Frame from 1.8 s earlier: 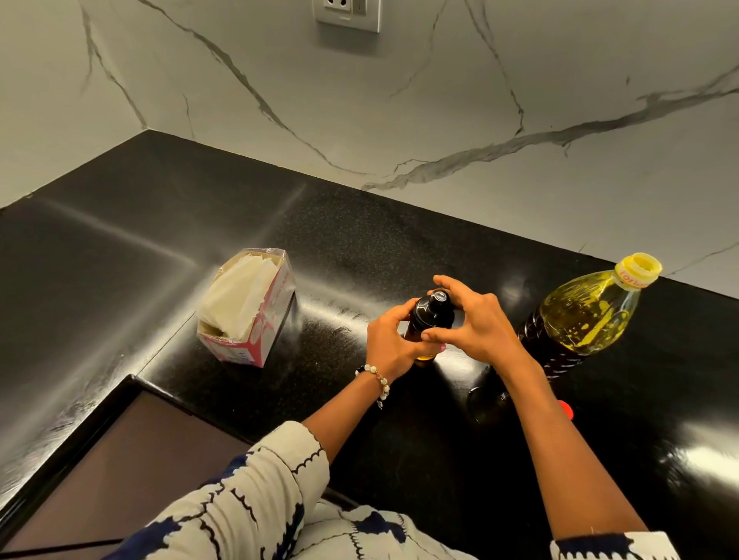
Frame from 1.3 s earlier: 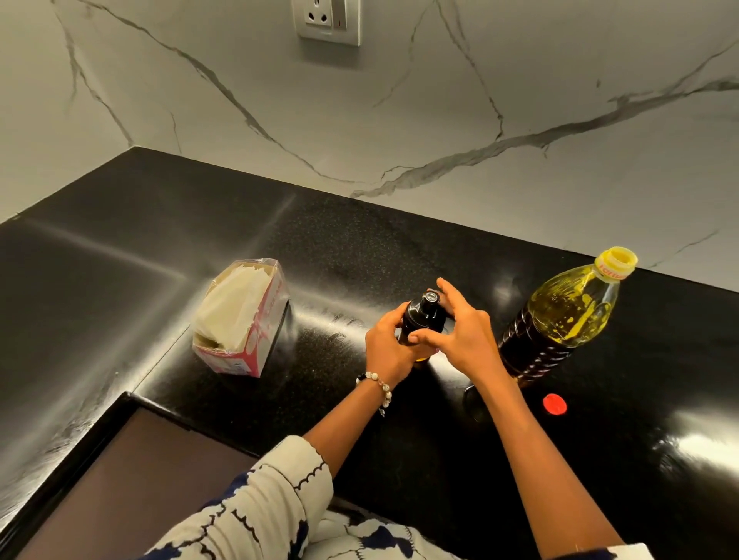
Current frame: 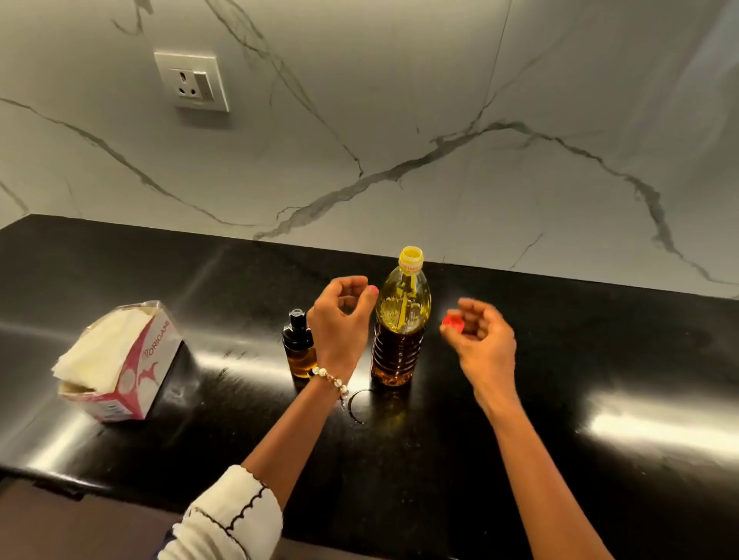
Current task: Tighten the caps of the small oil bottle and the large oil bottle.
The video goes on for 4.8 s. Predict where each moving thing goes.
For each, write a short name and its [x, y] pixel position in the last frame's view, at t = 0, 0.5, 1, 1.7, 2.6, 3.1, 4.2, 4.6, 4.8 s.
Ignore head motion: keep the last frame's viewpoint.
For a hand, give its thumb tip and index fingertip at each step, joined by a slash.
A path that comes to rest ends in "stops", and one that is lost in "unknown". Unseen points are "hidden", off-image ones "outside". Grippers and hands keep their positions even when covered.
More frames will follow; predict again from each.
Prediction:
red bottle cap: [453, 324] [431, 247] [408, 245] [410, 253] hidden hidden [412, 249] stops
left hand: [372, 287]/[366, 281] [414, 272]/[405, 248] [418, 277]/[411, 258] [417, 281]/[411, 262] [417, 280]/[411, 262] [419, 280]/[410, 265] [416, 280]/[409, 260] [417, 276]/[409, 256] [414, 279]/[409, 263]
right hand: [442, 327]/[457, 303] [418, 264]/[425, 233] [403, 259]/[401, 230] [407, 257]/[402, 240] [390, 251]/[393, 240] [376, 237]/[410, 227] [392, 254]/[386, 232] [391, 244]/[400, 224] [386, 251]/[399, 221]

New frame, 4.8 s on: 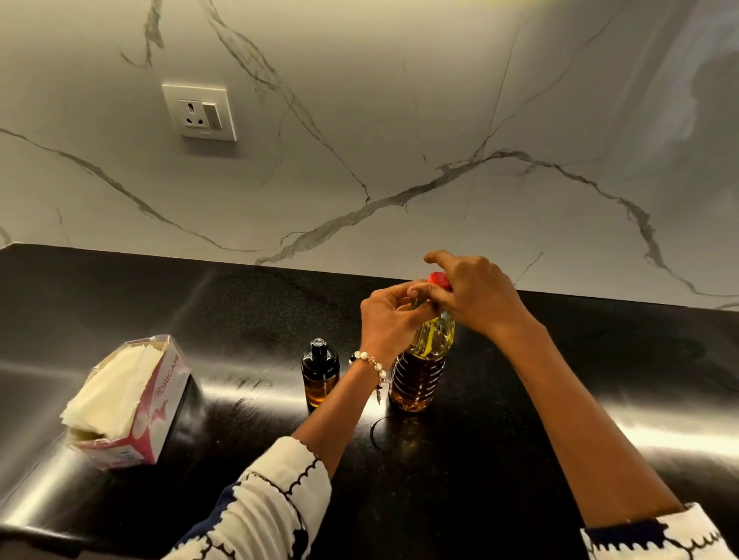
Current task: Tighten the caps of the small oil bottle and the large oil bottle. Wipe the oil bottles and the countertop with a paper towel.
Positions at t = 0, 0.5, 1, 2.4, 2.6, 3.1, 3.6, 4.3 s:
white paper towel: hidden hidden hidden [102, 383] [102, 383] [98, 385] [94, 384] [193, 313]
left hand: [442, 306]/[435, 289] [439, 305]/[428, 285] [423, 320]/[408, 301] [77, 353]/[79, 350] [83, 355]/[83, 350] [72, 358]/[69, 355] [64, 360]/[67, 359] [210, 330]/[197, 301]
right hand: [415, 279]/[424, 249] [427, 274]/[433, 273] [442, 274]/[451, 264] [151, 362]/[128, 331] [143, 360]/[116, 324] [131, 353]/[126, 350] [128, 346]/[109, 337] [225, 265]/[215, 264]

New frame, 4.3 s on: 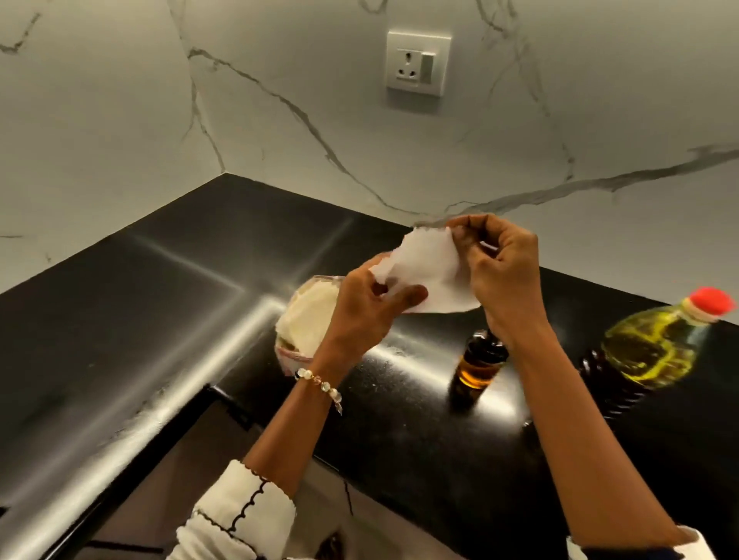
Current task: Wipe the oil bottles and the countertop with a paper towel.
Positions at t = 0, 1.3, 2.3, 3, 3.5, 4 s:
white paper towel: [430, 271] [707, 313] outside outside outside outside
left hand: [424, 289]/[413, 258] [680, 326]/[669, 300] [701, 324]/[682, 292] [682, 344]/[668, 301] [674, 343]/[658, 291] [653, 338]/[648, 276]
right hand: [456, 229]/[446, 226] [705, 343]/[702, 293] outside outside/[732, 323] outside outside/[728, 311]

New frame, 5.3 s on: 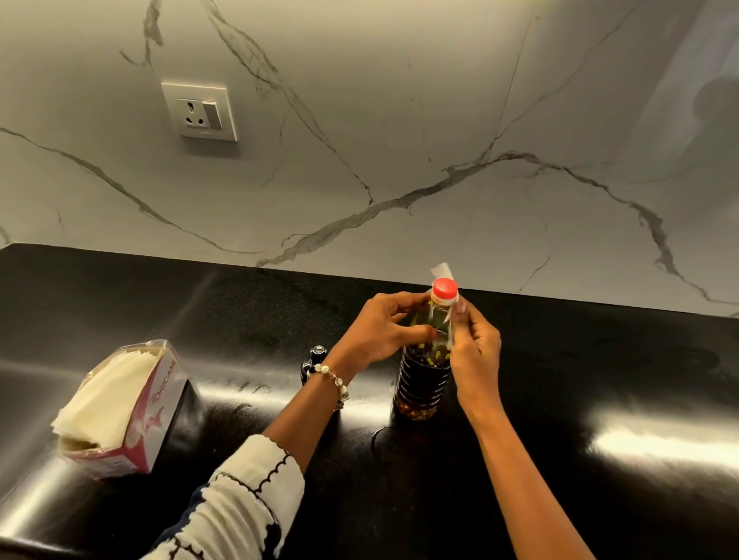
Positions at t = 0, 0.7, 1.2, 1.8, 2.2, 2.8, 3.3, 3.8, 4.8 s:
red bottle cap: [445, 288] [444, 288] [444, 290] [445, 289] [443, 290] [447, 292] [445, 292] [443, 284] [406, 276]
white paper towel: [448, 303] [447, 314] [448, 314] [447, 318] [452, 322] [450, 351] [455, 378] [443, 357] [420, 353]
left hand: [435, 332]/[434, 298] [419, 325]/[421, 296] [437, 336]/[422, 300] [434, 334]/[426, 300] [435, 336]/[429, 301] [433, 338]/[434, 300] [448, 321]/[437, 289] [449, 290]/[442, 271] [414, 280]/[414, 269]
right hand: [458, 304]/[439, 294] [457, 315]/[440, 298] [456, 305]/[435, 299] [469, 295]/[449, 280] [438, 313]/[442, 283] [462, 341]/[467, 304] [469, 349]/[462, 326] [453, 347]/[461, 324] [433, 345]/[438, 323]

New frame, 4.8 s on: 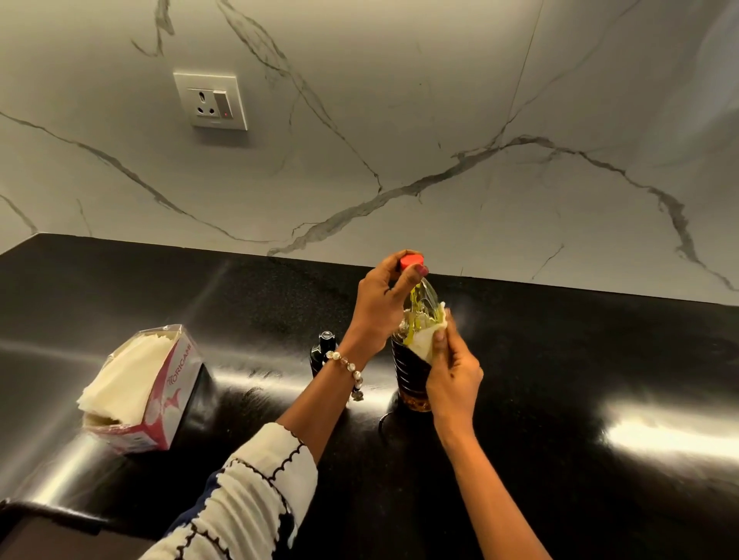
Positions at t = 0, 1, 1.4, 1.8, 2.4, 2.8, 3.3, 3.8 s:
red bottle cap: [412, 262] [404, 268] [392, 269] [409, 271] [421, 274] [408, 273] [384, 264] [395, 263]
large plastic oil bottle: [419, 344] [412, 351] [407, 351] [414, 353] [416, 357] [405, 358] [397, 351] [406, 346]
white paper towel: [426, 338] [426, 338] [427, 332] [426, 319] [435, 309] [422, 328] [408, 351] [412, 358]
left hand: [420, 266]/[420, 255] [401, 272]/[411, 259] [393, 274]/[402, 259] [425, 284]/[412, 263] [428, 289]/[428, 266] [409, 287]/[412, 265] [387, 274]/[390, 262] [429, 297]/[408, 279]
right hand: [439, 331]/[445, 309] [437, 321]/[429, 310] [436, 323]/[428, 306] [435, 314]/[429, 292] [443, 298]/[417, 294] [428, 317]/[423, 299] [415, 346]/[421, 321] [411, 361]/[430, 329]

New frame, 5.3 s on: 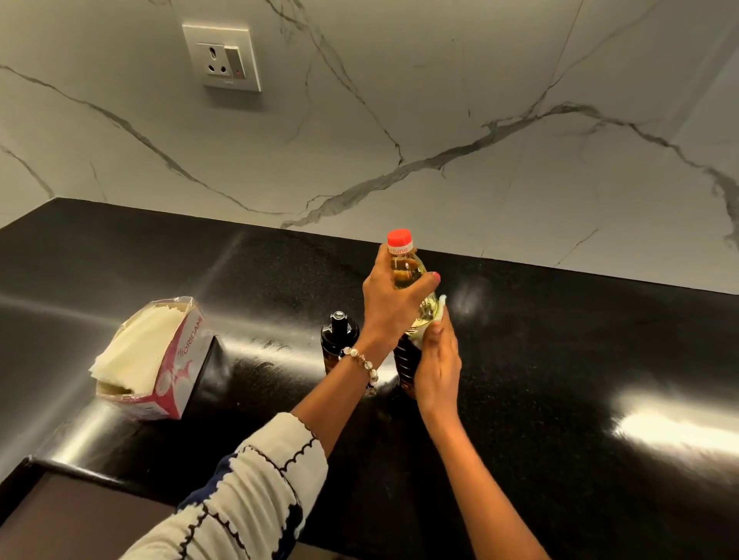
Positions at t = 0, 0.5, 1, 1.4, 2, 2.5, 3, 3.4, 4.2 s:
red bottle cap: [400, 238] [426, 241] [420, 246] [404, 243] [407, 212] [436, 172] stops
large plastic oil bottle: [415, 326] [424, 330] [424, 329] [418, 333] [430, 318] [444, 299] [448, 295] [441, 294] [445, 299]
white paper towel: [430, 323] [434, 325] [437, 327] [440, 329] [447, 320] [459, 305] [471, 288] [457, 303] hidden
left hand: [436, 272]/[417, 251] [454, 287]/[441, 257] [456, 314]/[408, 266] [441, 312]/[405, 266] [449, 283]/[418, 247] [461, 263]/[440, 215] [468, 259]/[441, 209] [463, 258]/[434, 207] [464, 252]/[437, 209]
right hand: [437, 322]/[437, 299] [463, 317]/[437, 304] [449, 332]/[442, 315] [443, 333]/[431, 318] [450, 333]/[453, 305] [495, 287]/[441, 275] [499, 247]/[448, 259] [495, 259]/[439, 275] [496, 273]/[437, 293]

